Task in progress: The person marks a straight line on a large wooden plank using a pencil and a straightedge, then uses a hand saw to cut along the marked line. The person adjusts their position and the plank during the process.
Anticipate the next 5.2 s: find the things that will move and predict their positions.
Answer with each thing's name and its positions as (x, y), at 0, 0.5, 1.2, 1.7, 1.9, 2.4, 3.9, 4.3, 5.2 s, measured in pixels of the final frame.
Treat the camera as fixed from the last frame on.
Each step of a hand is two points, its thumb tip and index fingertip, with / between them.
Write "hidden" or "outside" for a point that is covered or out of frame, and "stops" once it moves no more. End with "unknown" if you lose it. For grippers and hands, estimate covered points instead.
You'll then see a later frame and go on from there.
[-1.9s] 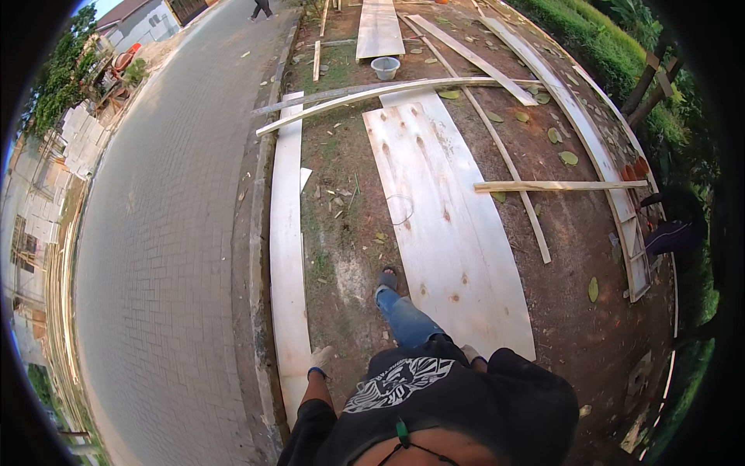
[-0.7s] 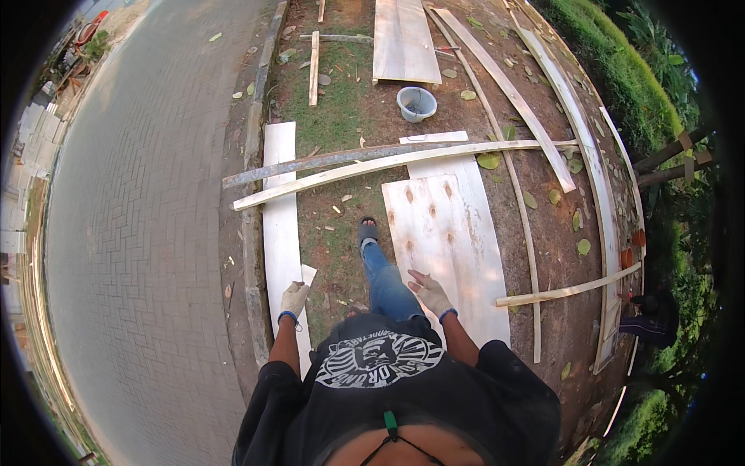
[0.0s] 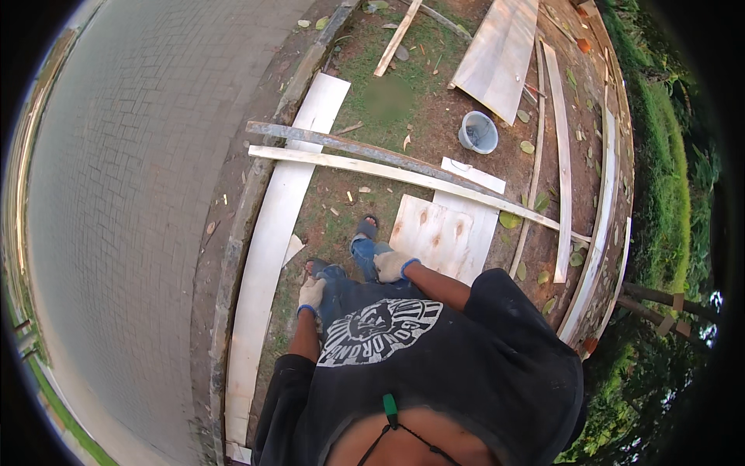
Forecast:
short plywood strip: (292, 248) (292, 248) (301, 267) (342, 242) (360, 209) (397, 124) outside outside (510, 56)
left hand: (323, 280)/(321, 278) (353, 317)/(324, 315) (346, 324)/(330, 323) (350, 312)/(333, 311) (332, 299)/(318, 301) (374, 142)/(383, 145) outside outside (495, 59)/(504, 59)
right hand: (381, 276)/(380, 266) (371, 246)/(368, 243) (326, 252)/(331, 248) (390, 213)/(392, 209) (427, 203)/(429, 199) (443, 195)/(449, 195) (468, 104)/(467, 103) (455, 75)/(452, 78) (411, 51)/(407, 56)

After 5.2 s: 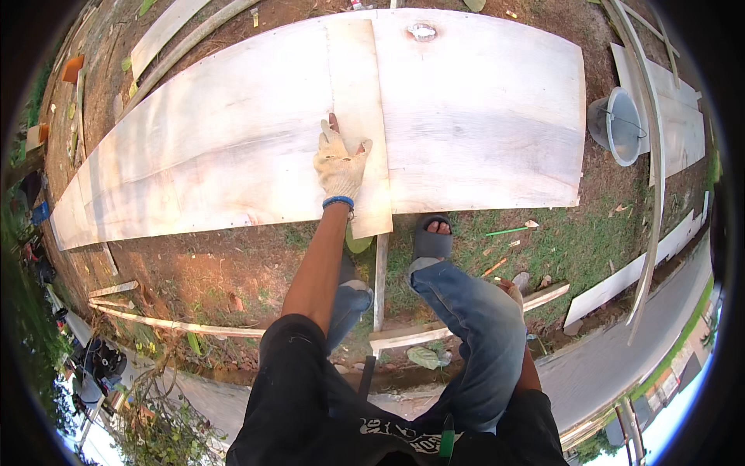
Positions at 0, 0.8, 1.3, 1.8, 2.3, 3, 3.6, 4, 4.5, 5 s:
short plywood strip: (359, 116) (372, 111) (367, 129) (367, 119) (366, 109) (366, 109) (366, 108) (365, 108) (374, 121) (369, 124)
thin green stick: (505, 231) (505, 231) (505, 231) (505, 231) hidden hidden hidden hidden (517, 231) (493, 211)
left hand: (369, 140)/(328, 117) (391, 199)/(388, 133) (385, 217)/(384, 154) unknown
right hand: (496, 290)/(499, 284) (510, 228)/(518, 222) (507, 222)/(512, 222) (507, 222)/(513, 222) (505, 224)/(514, 223) (504, 223)/(515, 223) (505, 223)/(512, 222) (505, 223)/(512, 222) (519, 227)/(525, 223) (513, 202)/(520, 191)

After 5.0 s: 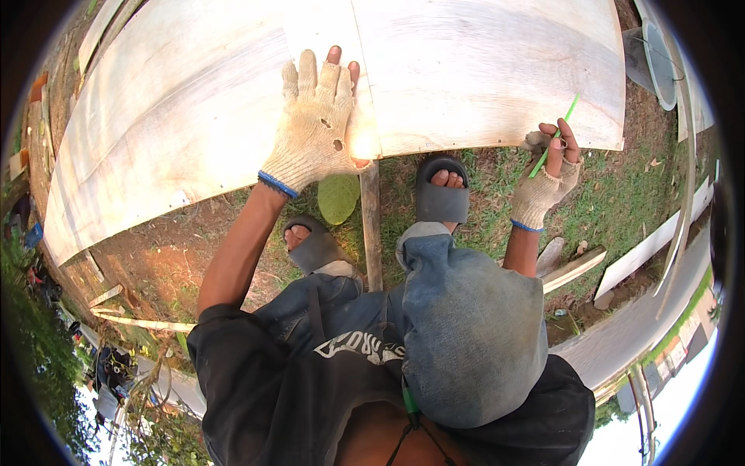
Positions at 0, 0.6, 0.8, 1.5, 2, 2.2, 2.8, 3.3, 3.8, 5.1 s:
short plywood strip: (322, 35) (325, 30) (317, 16) (323, 34) (320, 30) (328, 16) (311, 12) (315, 16) stops
thin green stick: (554, 136) (474, 124) (512, 133) (505, 148) (505, 148) (505, 148) (505, 148) hidden hidden hidden
orange pencil: (531, 228) (531, 228) (531, 228) (533, 226) (483, 162) (438, 125) outside outside outside outside
left hand: (368, 159)/(354, 60) (366, 155)/(349, 60) (363, 151)/(348, 62) (365, 154)/(348, 61) (348, 128)/(346, 63) (340, 113)/(343, 66) (335, 105)/(327, 27) (345, 108)/(331, 29) (350, 104)/(337, 29) (352, 111)/(338, 30)
right hand: (556, 137)/(561, 122) (460, 134)/(458, 113) (480, 152)/(485, 121) (524, 224)/(531, 224) (500, 164)/(498, 156) (453, 131)/(451, 125) (424, 12)/outside outside outside outside

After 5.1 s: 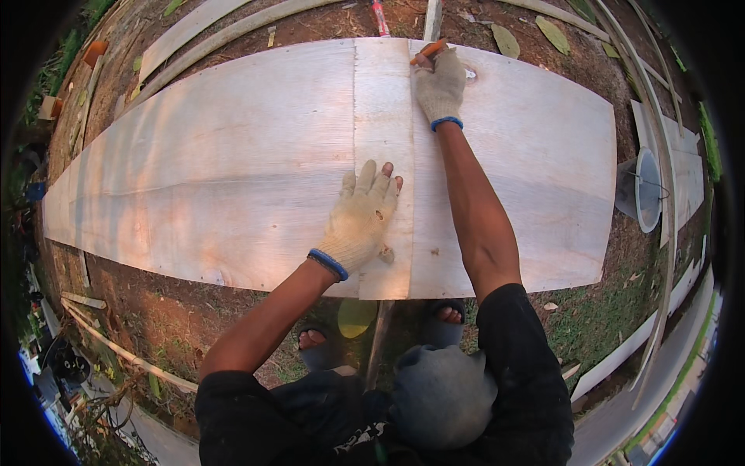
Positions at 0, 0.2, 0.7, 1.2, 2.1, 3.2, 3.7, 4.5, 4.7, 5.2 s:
short plywood strip: (383, 157) (383, 157) (383, 157) (383, 157) (384, 158) (392, 174) (391, 175) (393, 182) stops
orange pencil: (427, 52) (428, 53) (427, 54) (427, 55) (426, 54) hidden (453, 167) (434, 260) (438, 257) (438, 255)
left hand: (389, 250)/(395, 177) (384, 251)/(395, 178) (380, 253)/(396, 178) (377, 252)/(396, 177) (374, 246)/(395, 177) (372, 231)/(399, 170) (370, 225)/(398, 168) (366, 242)/(389, 167) stops
right hand: (422, 59)/(426, 58) (423, 59)/(424, 59) (423, 61)/(425, 58) (422, 62)/(424, 59) (421, 63)/(424, 59) (426, 37)/(424, 32) (441, 170)/(445, 164) (417, 265)/(423, 266) (421, 258)/(427, 261) (425, 250)/(428, 249)

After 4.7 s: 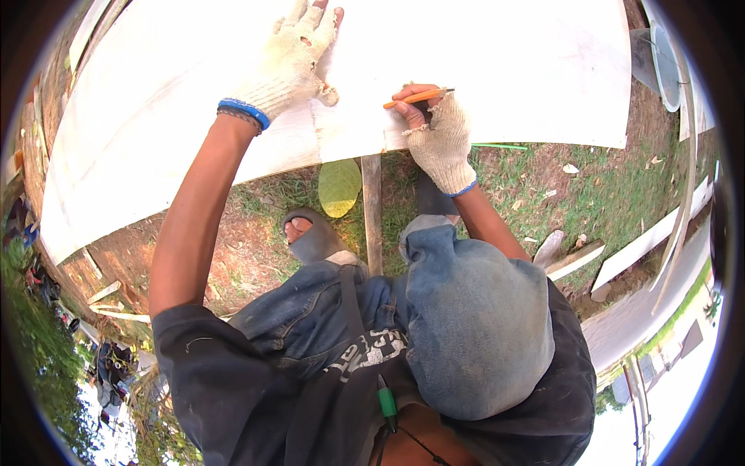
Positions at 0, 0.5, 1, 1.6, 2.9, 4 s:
short plywood strip: (338, 23) (339, 25) (338, 18) (335, 25) (320, 3) (320, 4)
orange pencil: (418, 98) (416, 95) (429, 69) (411, 48) outside (405, 3)
left hand: (325, 98)/(329, 8) (323, 98)/(327, 9) (317, 77)/(336, 7) (322, 98)/(329, 8) stops
right hand: (396, 103)/(404, 105) (398, 91)/(402, 90) (398, 65)/(402, 65) (386, 42)/(397, 43) outside (372, 5)/(382, 9)

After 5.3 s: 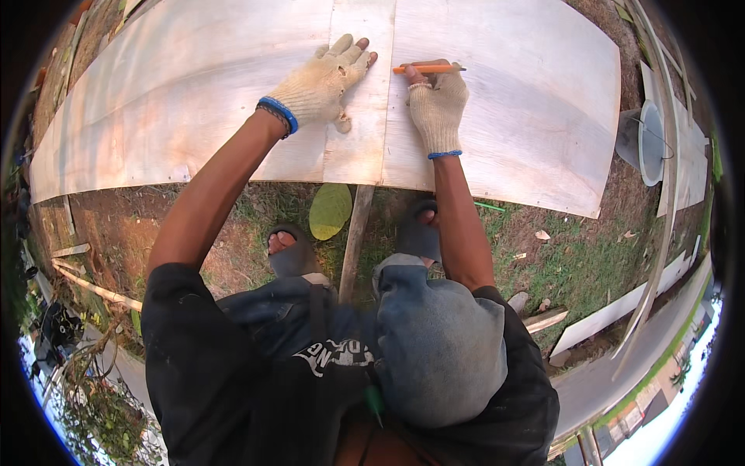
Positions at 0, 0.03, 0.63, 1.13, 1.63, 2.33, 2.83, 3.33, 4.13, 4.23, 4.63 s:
short plywood strip: (360, 52) (359, 53) (359, 51) (358, 52) (360, 52) (359, 53) (359, 54) (360, 44) stops
orange pencil: (428, 69) (423, 70) (426, 70) (423, 71) (424, 67) (424, 67) (425, 67) (421, 71) (423, 31) outside outside
left hand: (340, 118)/(373, 52) (340, 117)/(373, 51) (338, 109)/(372, 45) (341, 112)/(373, 44) (344, 113)/(372, 45) (345, 111)/(373, 45) (346, 121)/(365, 46) (348, 125)/(369, 52) (364, 45)/(368, 25) (365, 45)/(370, 22) (368, 43)/(376, 14)
right hand: (400, 67)/(411, 73) (400, 66)/(410, 72) (405, 72)/(413, 76) (402, 72)/(407, 73) (402, 70)/(408, 68) (402, 69)/(406, 70) (403, 68)/(401, 75) (403, 72)/(407, 75) (412, 37)/(418, 33) (419, 6)/outside outside

